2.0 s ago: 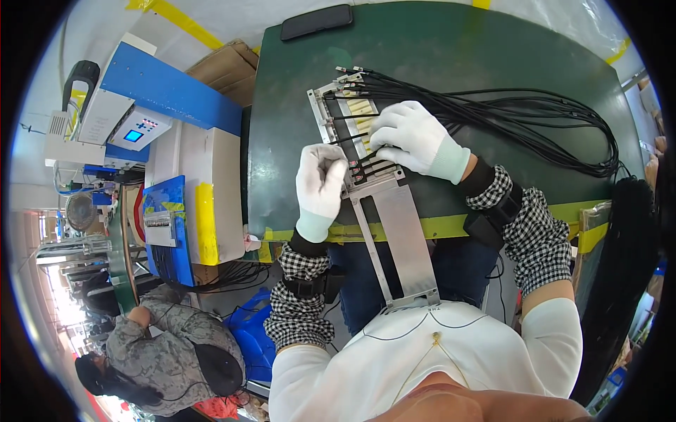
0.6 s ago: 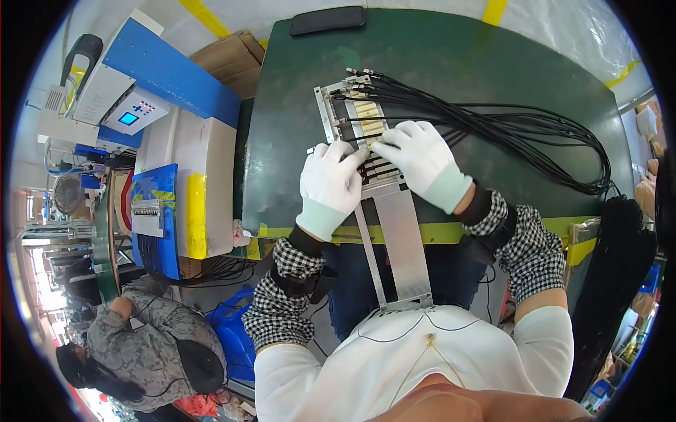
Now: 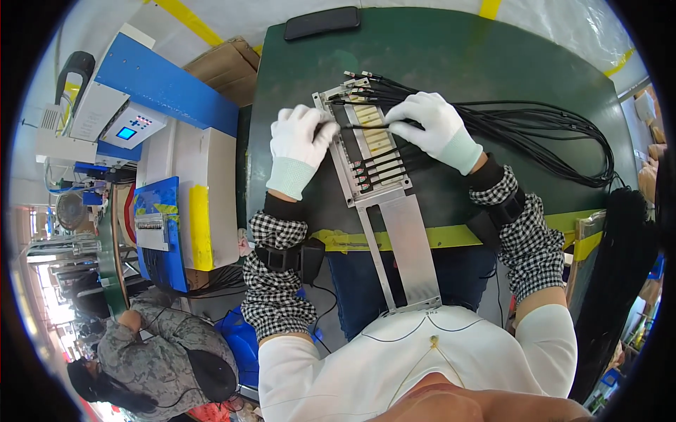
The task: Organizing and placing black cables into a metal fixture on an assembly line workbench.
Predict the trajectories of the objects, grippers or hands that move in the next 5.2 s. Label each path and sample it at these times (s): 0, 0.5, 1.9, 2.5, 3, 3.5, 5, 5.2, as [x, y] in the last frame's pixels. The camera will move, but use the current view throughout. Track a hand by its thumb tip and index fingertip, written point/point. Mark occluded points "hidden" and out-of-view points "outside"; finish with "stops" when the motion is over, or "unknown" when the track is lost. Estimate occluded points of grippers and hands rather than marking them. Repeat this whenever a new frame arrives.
left hand: [335, 123]/[328, 119] [323, 122]/[317, 117] [353, 159]/[359, 143] [338, 140]/[335, 128] [374, 166]/[370, 164] [358, 159]/[357, 161] [351, 158]/[362, 144] [346, 159]/[359, 145]
right hand: [397, 121]/[396, 116] [392, 132]/[387, 127] [395, 140]/[390, 132] [409, 143]/[397, 125] [386, 170]/[379, 151] [389, 154]/[386, 143] [393, 142]/[387, 136] [388, 149]/[380, 143]

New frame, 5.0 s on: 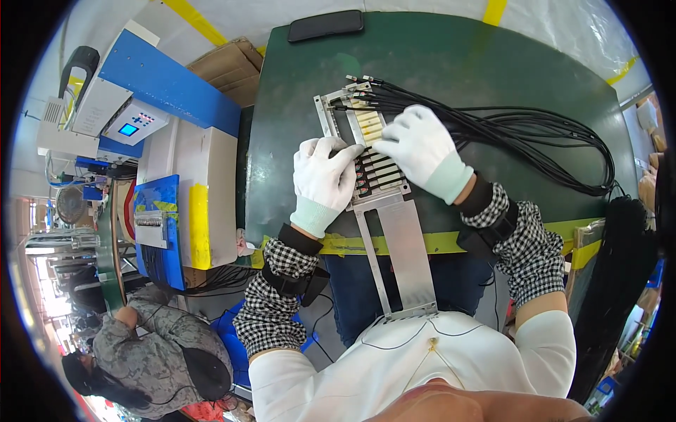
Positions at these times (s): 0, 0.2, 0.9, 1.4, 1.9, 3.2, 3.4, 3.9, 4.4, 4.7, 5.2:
left hand: [348, 161]/[360, 147] [344, 162]/[356, 149] [342, 156]/[324, 133] [333, 153]/[324, 144] [336, 159]/[328, 143] [335, 156]/[336, 140] [340, 161]/[346, 143] [341, 161]/[342, 135] [344, 161]/[352, 144] [343, 166]/[349, 149] [334, 156]/[331, 146]
right hand: [390, 145]/[385, 140] [385, 153]/[378, 146] [389, 129]/[384, 124] [388, 126]/[382, 121] [382, 132]/[377, 125] [372, 143]/[370, 139] [372, 145]/[369, 140] [366, 141]/[365, 135] [375, 145]/[369, 137] [387, 117]/[384, 109] [362, 141]/[357, 133]

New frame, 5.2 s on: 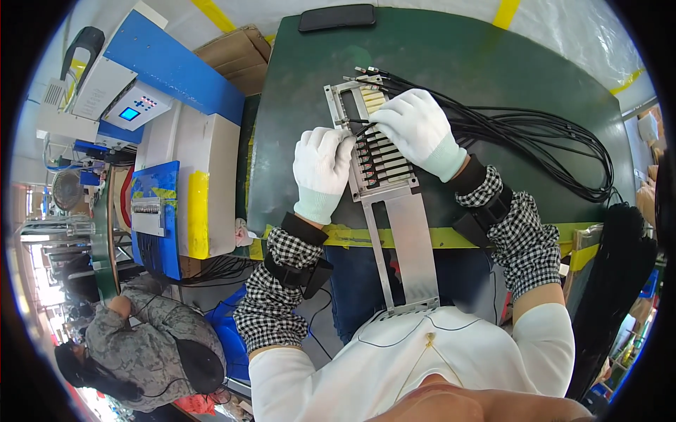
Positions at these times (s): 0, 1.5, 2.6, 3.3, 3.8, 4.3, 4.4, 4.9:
left hand: [350, 142]/[347, 132] [346, 141]/[342, 145] [349, 141]/[351, 122] [360, 145]/[366, 125] [355, 121]/[353, 113] [341, 118]/[349, 110] [339, 117]/[348, 109] [342, 119]/[354, 109]
right hand: [379, 128]/[375, 120] [397, 121]/[394, 109] [382, 119]/[389, 114] [405, 126]/[395, 114] [381, 118]/[377, 107] [381, 112]/[376, 106] [383, 109]/[375, 102] [377, 112]/[369, 103]

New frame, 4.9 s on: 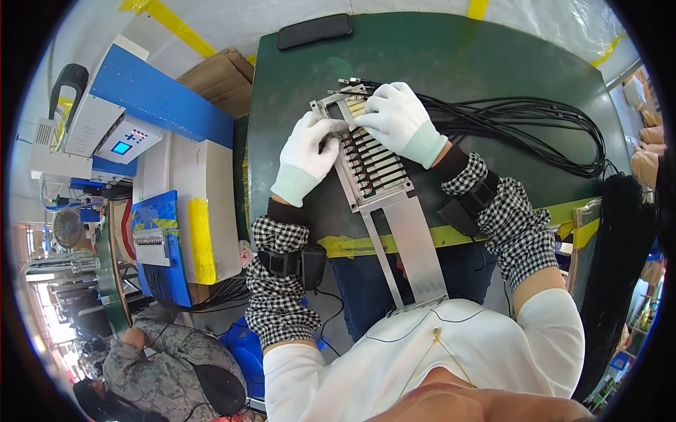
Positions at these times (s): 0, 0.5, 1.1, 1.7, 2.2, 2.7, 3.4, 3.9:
left hand: [336, 138]/[346, 127] [337, 141]/[347, 132] [344, 136]/[349, 126] [336, 118]/[334, 130] [317, 112]/[310, 130] [340, 132]/[345, 125] [309, 117]/[310, 108] [314, 119]/[318, 109]
right hand: [369, 127]/[359, 120] [396, 116]/[379, 109] [389, 105]/[383, 94] [360, 120]/[353, 112] [364, 113]/[364, 109] [377, 121]/[367, 113] [369, 99]/[366, 95] [368, 109]/[363, 105]

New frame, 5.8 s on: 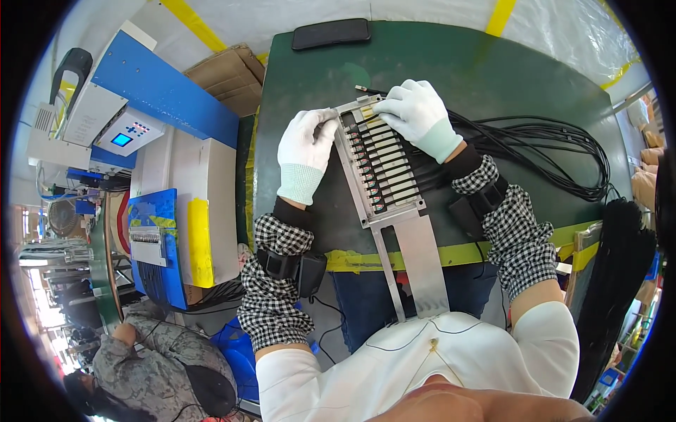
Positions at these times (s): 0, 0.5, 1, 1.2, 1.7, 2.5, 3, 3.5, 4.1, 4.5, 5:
left hand: [336, 122]/[336, 117] [345, 136]/[358, 124] [346, 137]/[355, 122] [347, 126]/[344, 113] [356, 136]/[358, 127] [330, 124]/[332, 113] [352, 133]/[363, 118] [348, 134]/[362, 119] [352, 128]/[353, 120] [352, 129]/[348, 135] [343, 123]/[344, 129]
right hand: [386, 114]/[380, 107] [389, 124]/[380, 115] [409, 96]/[409, 92] [403, 98]/[403, 94] [373, 140]/[369, 134] [377, 114]/[374, 108] [387, 116]/[376, 108] [415, 96]/[408, 86] [387, 97]/[385, 93] [368, 135]/[360, 123] [372, 123]/[371, 116]

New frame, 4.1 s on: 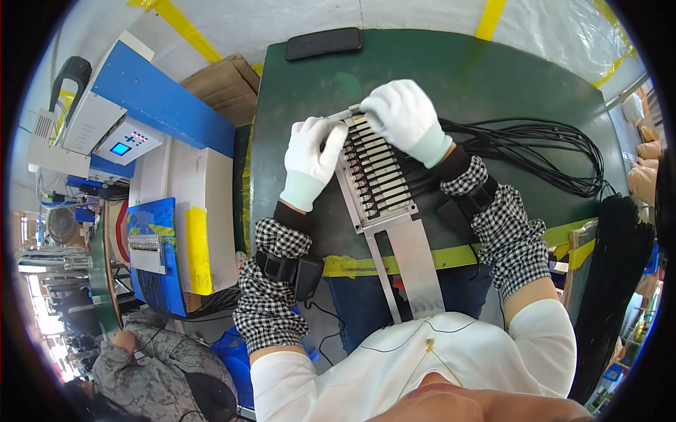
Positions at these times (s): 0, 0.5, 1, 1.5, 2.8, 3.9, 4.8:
metal cable fixture with hinged lid: [384, 216] [384, 216] [384, 216] [384, 216] [395, 235] [392, 188] [304, 301]
bundle of black cables: [504, 139] [504, 139] [504, 139] [504, 139] [504, 139] [504, 139] outside
left hand: [342, 136]/[343, 128] [342, 137]/[339, 143] [333, 131]/[334, 137] [330, 132]/[325, 128] [408, 349]/[430, 334] [380, 190]/[364, 180] [311, 394]/[325, 379]
right hand: [375, 106]/[373, 101] [357, 143]/[349, 131] [361, 131]/[360, 124] [380, 107]/[379, 103] [454, 156]/[450, 135] [466, 216]/[451, 210] [308, 321]/[292, 300]

